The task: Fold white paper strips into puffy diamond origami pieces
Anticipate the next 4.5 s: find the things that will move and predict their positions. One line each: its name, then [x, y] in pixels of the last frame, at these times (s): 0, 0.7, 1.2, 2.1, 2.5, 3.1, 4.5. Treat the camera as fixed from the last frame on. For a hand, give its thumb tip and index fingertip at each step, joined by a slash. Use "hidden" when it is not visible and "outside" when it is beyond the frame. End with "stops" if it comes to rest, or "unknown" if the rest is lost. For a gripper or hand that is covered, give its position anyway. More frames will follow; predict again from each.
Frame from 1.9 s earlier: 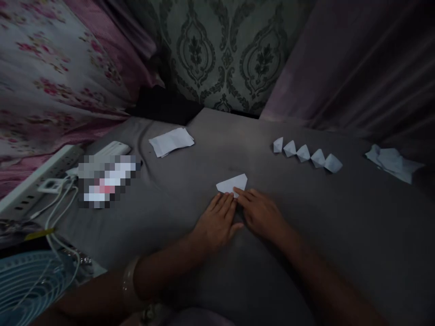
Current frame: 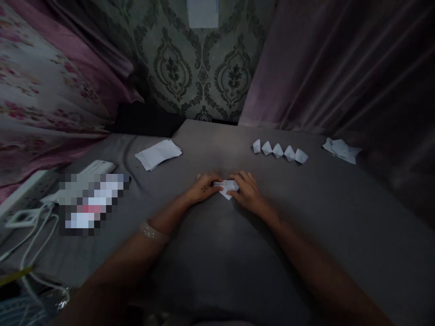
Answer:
left hand: [222, 188]/[223, 184] [219, 189]/[222, 189] [227, 199]/[221, 191] [222, 185]/[218, 188] [221, 185]/[218, 186] [224, 186]/[226, 185] [221, 193]/[218, 198]
right hand: [229, 191]/[227, 180] [234, 192]/[232, 188] [245, 193]/[237, 192] [238, 187]/[239, 192] [237, 187]/[233, 172] [245, 186]/[241, 186] [246, 195]/[247, 200]

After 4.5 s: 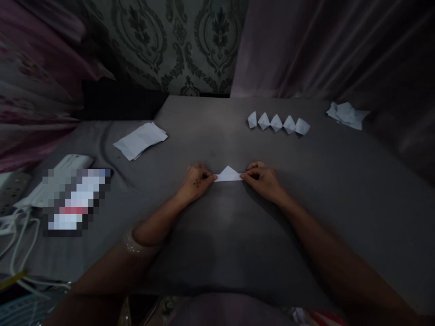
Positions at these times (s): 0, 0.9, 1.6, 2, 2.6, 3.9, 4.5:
folded white paper piece: [228, 175] [228, 175] [229, 173] [227, 176] [238, 177] [249, 180] [246, 180]
left hand: [216, 176]/[212, 182] [215, 177]/[211, 179] [224, 186]/[229, 182] [209, 186]/[222, 181] [238, 183]/[236, 177] [247, 178]/[242, 172] [245, 176]/[241, 171]
right hand: [242, 175]/[244, 181] [241, 175]/[246, 181] [230, 191]/[223, 182] [235, 189]/[232, 178] [248, 184]/[241, 178] [255, 182]/[255, 179] [256, 184]/[252, 185]

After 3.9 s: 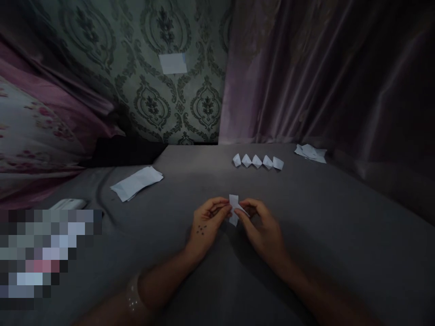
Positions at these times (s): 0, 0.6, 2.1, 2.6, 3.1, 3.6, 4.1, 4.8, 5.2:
folded white paper piece: [234, 209] [231, 209] [232, 210] [230, 207] [230, 211] [230, 214] [230, 220] [231, 221] [232, 223]
right hand: [239, 210]/[239, 207] [240, 212]/[237, 213] [240, 214]/[228, 199] [237, 213]/[227, 197] [236, 206]/[230, 201] [236, 205]/[228, 204] [237, 204]/[231, 210] [230, 209]/[234, 202] [231, 209]/[233, 204]

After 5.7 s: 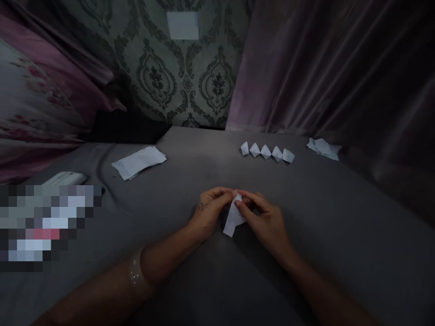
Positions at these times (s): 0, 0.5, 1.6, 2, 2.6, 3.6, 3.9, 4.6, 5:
folded white paper piece: [234, 215] [233, 214] [240, 217] [239, 220] [241, 218] [260, 200] [254, 200] [242, 201] [240, 200]
left hand: [237, 193]/[237, 196] [237, 190]/[238, 194] [243, 196]/[244, 196] [242, 195]/[239, 199] [242, 195]/[239, 198] [241, 215]/[236, 218] [243, 195]/[241, 194] [241, 191]/[240, 191] [240, 191]/[239, 189]
right hand: [238, 202]/[235, 193] [244, 210]/[233, 191] [240, 197]/[238, 201] [239, 200]/[238, 203] [243, 196]/[241, 202] [260, 190]/[260, 200] unknown

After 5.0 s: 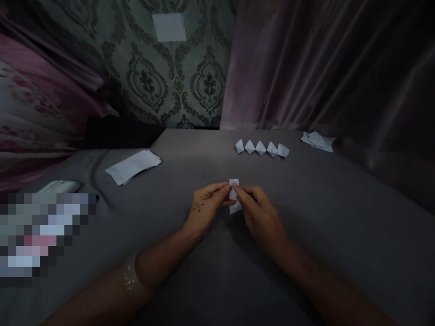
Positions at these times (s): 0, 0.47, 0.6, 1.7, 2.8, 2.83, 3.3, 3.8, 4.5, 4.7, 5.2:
folded white paper piece: [235, 197] [233, 196] [233, 197] [238, 200] [238, 208] [238, 208] [236, 213] [231, 214] stops
right hand: [246, 201]/[231, 185] [242, 200]/[229, 182] [242, 197]/[230, 185] [243, 191]/[238, 196] [236, 195]/[236, 190] [236, 195]/[236, 191] [235, 196]/[232, 191] [238, 201]/[226, 190] [244, 207]/[227, 191] [244, 199]/[230, 192] [236, 196]/[233, 199]

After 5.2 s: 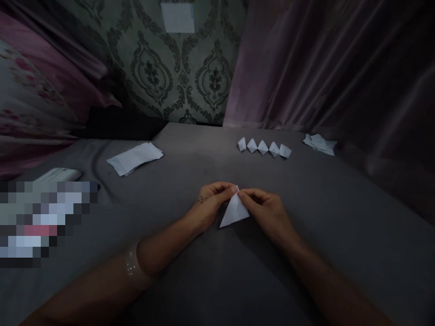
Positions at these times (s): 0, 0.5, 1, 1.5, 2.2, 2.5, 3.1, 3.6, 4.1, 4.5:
folded white paper piece: [235, 210] [234, 208] [231, 210] [232, 211] [247, 203] [250, 204] [234, 208] [232, 190] [233, 194] [234, 196]
left hand: [239, 187]/[237, 190] [238, 186]/[234, 189] [237, 189]/[231, 191] [233, 185]/[230, 197] [245, 200]/[242, 201] [247, 204]/[244, 204] [240, 207]/[238, 205] [228, 195]/[233, 190] [227, 196]/[232, 184] [231, 195]/[234, 189]
right hand: [238, 192]/[235, 195] [234, 191]/[232, 196] [229, 196]/[231, 196] [231, 198]/[232, 198] [249, 191]/[244, 191] [252, 191]/[246, 192] [235, 201]/[231, 198] [238, 200]/[232, 193] [241, 200]/[233, 193] [246, 200]/[234, 192]

